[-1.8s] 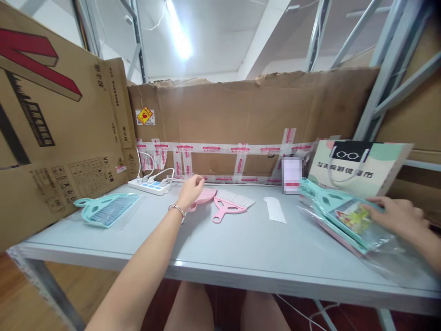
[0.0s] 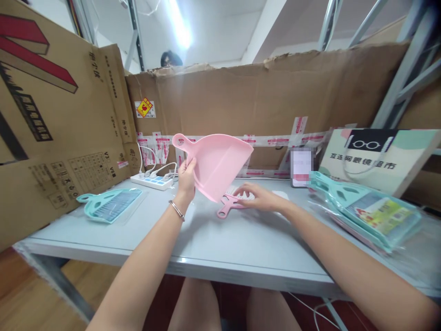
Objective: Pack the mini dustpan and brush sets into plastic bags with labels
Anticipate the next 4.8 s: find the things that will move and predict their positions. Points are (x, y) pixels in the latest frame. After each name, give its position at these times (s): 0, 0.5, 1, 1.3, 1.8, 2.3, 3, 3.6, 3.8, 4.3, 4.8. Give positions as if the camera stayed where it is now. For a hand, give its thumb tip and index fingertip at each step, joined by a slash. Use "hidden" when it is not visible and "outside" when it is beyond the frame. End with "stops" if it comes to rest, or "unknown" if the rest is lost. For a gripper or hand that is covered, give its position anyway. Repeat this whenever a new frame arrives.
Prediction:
pink dustpan: (216, 164) (210, 160) (200, 158) (208, 165) (223, 184) (225, 188) (219, 203) (239, 207) (239, 206) (241, 207) (235, 211)
pink brush with white bristles: (231, 202) (232, 199) (252, 195) (266, 197) (237, 199) (238, 194) (252, 200) (245, 202) (244, 203) (242, 202) (234, 206)
left hand: (196, 158)/(198, 156) (190, 157)/(191, 153) (184, 158)/(184, 155) (192, 160)/(193, 157) (223, 172)/(227, 174) (227, 173)/(232, 179) (231, 176)/(236, 181) (241, 190)/(243, 191) (239, 188)/(242, 188) (237, 185)/(239, 190) (234, 180)/(232, 180)
right hand: (240, 199)/(235, 196) (235, 199)/(228, 203) (258, 165)/(261, 166) (276, 154)/(276, 160) (235, 167)/(245, 160) (247, 156)/(250, 158) (252, 155)/(248, 153) (249, 157)/(245, 158) (243, 177)/(238, 174) (239, 177)/(236, 175) (230, 182)/(228, 180)

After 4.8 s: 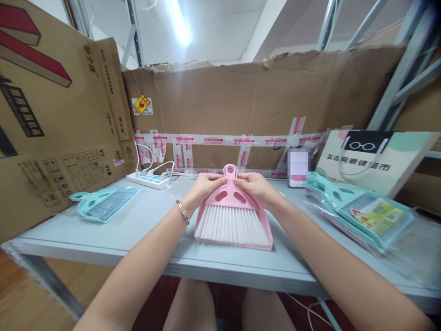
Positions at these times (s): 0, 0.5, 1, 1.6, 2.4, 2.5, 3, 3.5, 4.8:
pink dustpan: (233, 211) (232, 213) (231, 213) (232, 213) (226, 196) (226, 195) (227, 196) (227, 194) (213, 196)
pink brush with white bristles: (232, 207) (231, 208) (230, 209) (232, 208) (227, 191) (226, 190) (228, 191) (227, 189) hidden
left hand: (231, 180)/(230, 180) (231, 181)/(229, 182) (230, 182)/(227, 183) (230, 181)/(229, 181) (225, 181)/(225, 174) (223, 179)/(223, 172) (226, 175)/(229, 172) (226, 172)/(229, 170) (215, 173)/(217, 177)
right hand: (228, 182)/(226, 180) (230, 182)/(225, 182) (230, 183)/(225, 183) (229, 184)/(226, 181) (234, 180)/(244, 183) (235, 181)/(244, 179) (232, 183)/(237, 182) (225, 185)/(233, 181) unknown

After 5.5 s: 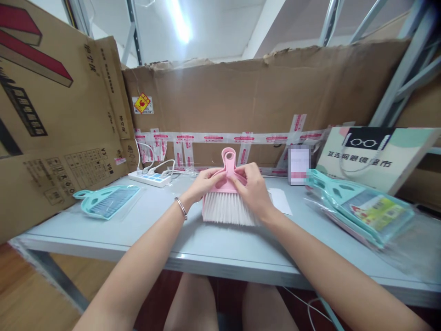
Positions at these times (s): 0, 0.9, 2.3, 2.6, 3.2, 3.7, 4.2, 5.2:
pink dustpan: (227, 193) (237, 206) (232, 208) (233, 203) (229, 196) (227, 194) (225, 191) (229, 192)
pink brush with white bristles: (229, 191) (236, 202) (230, 204) (232, 200) (229, 193) (227, 191) (224, 188) (228, 181)
paper label with white back: (280, 200) (280, 200) (280, 200) (280, 200) (280, 200) (286, 197) (255, 160) (232, 202)
left hand: (229, 173)/(232, 177) (234, 180)/(235, 180) (231, 179)/(227, 184) (234, 186)/(233, 188) (228, 184)/(225, 186) (227, 181)/(216, 187) (222, 178)/(215, 183) (233, 182)/(232, 181)
right hand: (231, 176)/(235, 175) (233, 179)/(231, 179) (228, 180)/(231, 189) (232, 175)/(229, 180) (270, 199)/(279, 190) (273, 193)/(275, 189) (262, 166)/(259, 160) (233, 195)/(236, 194)

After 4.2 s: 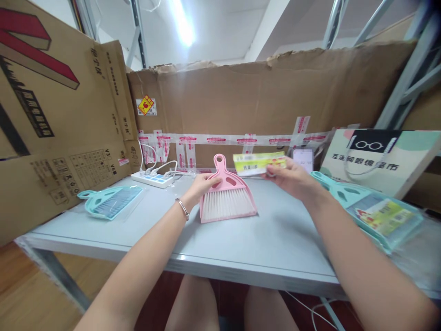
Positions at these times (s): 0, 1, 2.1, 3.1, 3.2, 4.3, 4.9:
pink dustpan: (227, 193) (231, 193) (257, 167) (241, 193) (238, 188) (235, 177) (235, 179)
pink brush with white bristles: (226, 189) (230, 182) (254, 160) (237, 189) (234, 184) (232, 171) (231, 173)
paper label with white back: (259, 164) (235, 205) (267, 166) (249, 186) (250, 182) (251, 175) (249, 178)
clear plastic bag: hidden hidden (210, 195) (210, 186) (213, 179) (217, 163) (226, 167)
left hand: (224, 180)/(217, 185) (235, 184)/(234, 183) (215, 197)/(205, 200) (206, 180)/(209, 182) (213, 179)/(216, 183) (204, 160)/(204, 164) (238, 188)/(234, 171)
right hand: (264, 167)/(261, 162) (235, 197)/(237, 196) (262, 169)/(264, 164) (248, 188)/(244, 182) (246, 186)/(242, 181) (242, 179)/(244, 173) (237, 181)/(241, 175)

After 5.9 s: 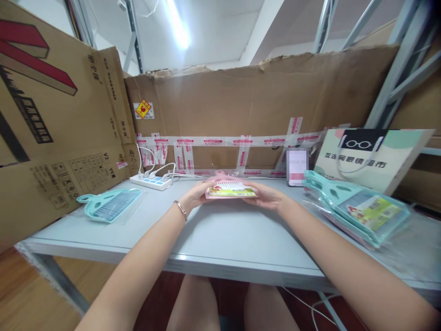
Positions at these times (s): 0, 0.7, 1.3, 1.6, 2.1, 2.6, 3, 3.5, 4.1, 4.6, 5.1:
pink dustpan: (230, 190) (230, 184) (229, 168) (232, 166) (233, 179) (227, 171) (232, 167) (218, 173) (235, 184) (266, 165) (249, 173)
pink brush with white bristles: (229, 185) (230, 177) (230, 162) (233, 161) (235, 175) (224, 166) (231, 163) (216, 168) (230, 178) (264, 161) (247, 169)
paper label with white back: (232, 191) (231, 179) (229, 168) (231, 176) (232, 192) (229, 179) (233, 179) (225, 172) (238, 179) (257, 166) (232, 193)
clear plastic bag: (229, 185) (229, 183) (228, 166) (231, 169) (233, 185) (226, 177) (228, 174) (226, 175) (213, 178) (214, 186) (212, 184)
left hand: (219, 183)/(219, 184) (218, 182)/(217, 179) (213, 172)/(215, 173) (218, 185)/(210, 158) (218, 201)/(225, 188) (217, 194)/(218, 185) (234, 194)/(231, 183) (211, 165)/(209, 168) (189, 162)/(196, 170) (197, 172)/(193, 159) (217, 176)/(217, 173)
right hand: (242, 185)/(238, 185) (245, 181)/(250, 185) (246, 174)/(249, 160) (241, 185)/(254, 162) (239, 193)/(236, 176) unknown

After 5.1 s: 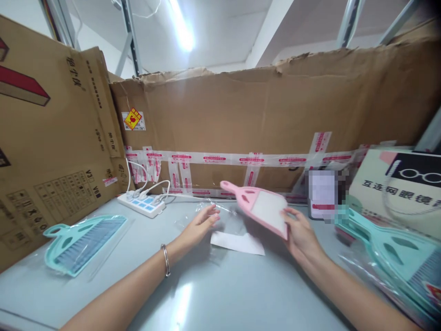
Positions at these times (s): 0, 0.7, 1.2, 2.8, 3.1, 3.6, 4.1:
pink dustpan: (261, 209) (232, 246) (197, 208) (233, 246) (227, 249) (185, 213) (196, 218)
pink brush with white bristles: (258, 203) (237, 236) (197, 201) (242, 246) (238, 246) (241, 206) (236, 227)
paper label with white back: (238, 243) (238, 243) (237, 242) (299, 250) stops
clear plastic bag: (210, 225) (210, 225) (210, 225) (97, 203) (75, 219) stops
left hand: (217, 216)/(218, 206) (225, 234)/(226, 218) (176, 190)/(178, 185) (115, 196)/(107, 205) (182, 205)/(185, 186) (175, 194)/(177, 187) (176, 223)/(179, 225)
right hand: (277, 211)/(286, 209) (231, 239)/(226, 222) (251, 257)/(247, 241) (235, 220)/(239, 223) (228, 225)/(231, 228) (241, 210)/(241, 211) (240, 234)/(231, 232)

